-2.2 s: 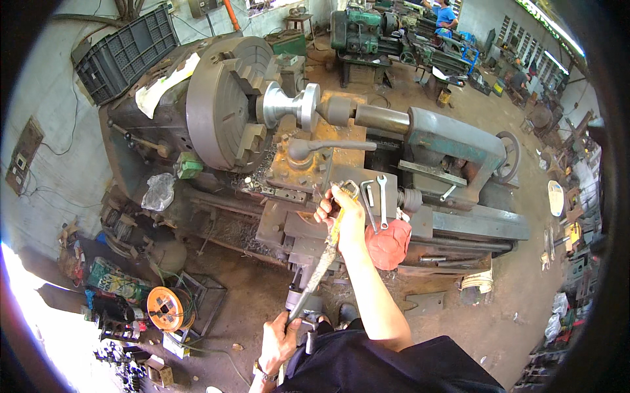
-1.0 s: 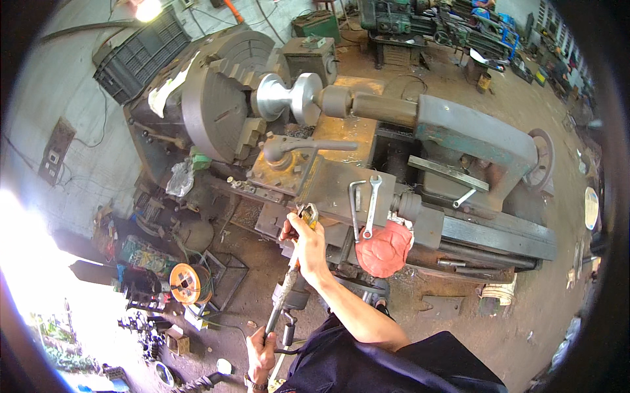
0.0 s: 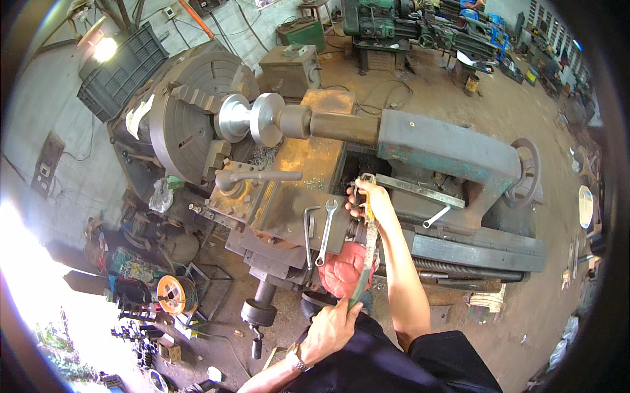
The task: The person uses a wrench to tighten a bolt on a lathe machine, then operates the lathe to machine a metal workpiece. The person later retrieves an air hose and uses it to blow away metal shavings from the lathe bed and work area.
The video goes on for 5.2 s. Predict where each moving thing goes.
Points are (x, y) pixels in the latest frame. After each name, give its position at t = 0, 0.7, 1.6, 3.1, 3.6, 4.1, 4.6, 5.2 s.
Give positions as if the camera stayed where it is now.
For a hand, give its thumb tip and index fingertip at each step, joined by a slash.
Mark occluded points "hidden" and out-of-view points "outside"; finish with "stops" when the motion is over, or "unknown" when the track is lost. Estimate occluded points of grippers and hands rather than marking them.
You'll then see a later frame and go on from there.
air blow gun with hose: (371, 231) (372, 215) (370, 219) (354, 205) (355, 200) (366, 200) (366, 197) (335, 199)
left hand: (358, 306)/(344, 311) (352, 282)/(341, 293) (355, 288)/(344, 298) (345, 278)/(334, 292) (372, 272)/(358, 286) (382, 269)/(369, 283) (384, 265)/(371, 280) (363, 267)/(354, 283)
right hand: (358, 181)/(351, 190) (370, 171)/(363, 176) (360, 179)/(354, 185) (339, 167)/(334, 175) (327, 172)/(325, 180) (336, 175)/(334, 184) (334, 172)/(332, 181) (305, 172)/(303, 183)

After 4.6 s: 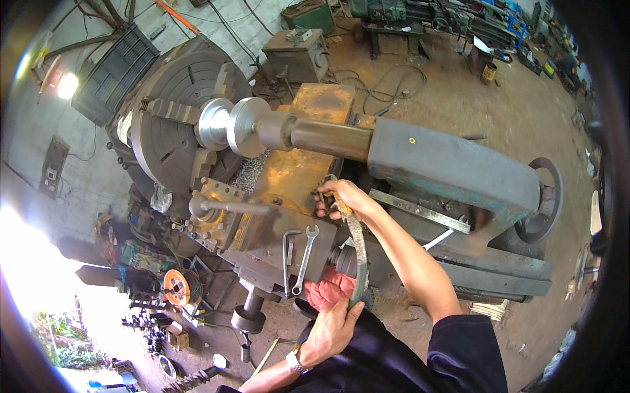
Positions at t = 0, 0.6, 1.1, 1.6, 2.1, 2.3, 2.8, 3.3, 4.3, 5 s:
air blow gun with hose: (352, 222) (320, 221) (337, 222) (348, 225) (344, 230) (345, 231) (358, 168) (351, 129) (365, 186) (296, 293)
left hand: (362, 304)/(348, 314) (342, 299)/(332, 312) (361, 299)/(354, 300) (340, 302)/(329, 316) (328, 306)/(319, 318) (327, 307)/(317, 320) (332, 267)/(318, 283) (324, 194)/(309, 218) (320, 278)/(311, 289) (275, 371)/(267, 377)
right hand: (320, 188)/(319, 198) (289, 188)/(286, 199) (308, 188)/(307, 201) (335, 181)/(338, 184) (337, 181)/(344, 184) (342, 176)/(346, 180) (357, 112)/(347, 119) (358, 88)/(353, 95) (371, 128)/(365, 138) (292, 236)/(287, 241)

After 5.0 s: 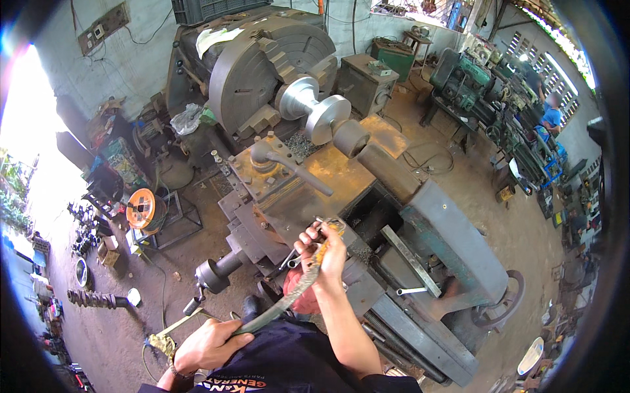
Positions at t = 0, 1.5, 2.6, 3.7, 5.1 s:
air blow gun with hose: (312, 271) (198, 248) (210, 278) (215, 271) (211, 296)
left hand: (254, 335)/(235, 339) (172, 297)/(171, 303) (172, 304)/(170, 311) (180, 298)/(176, 303) (183, 320)/(185, 321)
right hand: (328, 224)/(322, 225) (217, 203)/(219, 203) (235, 248)/(234, 253) (240, 240)/(242, 243) (217, 262)/(223, 260)

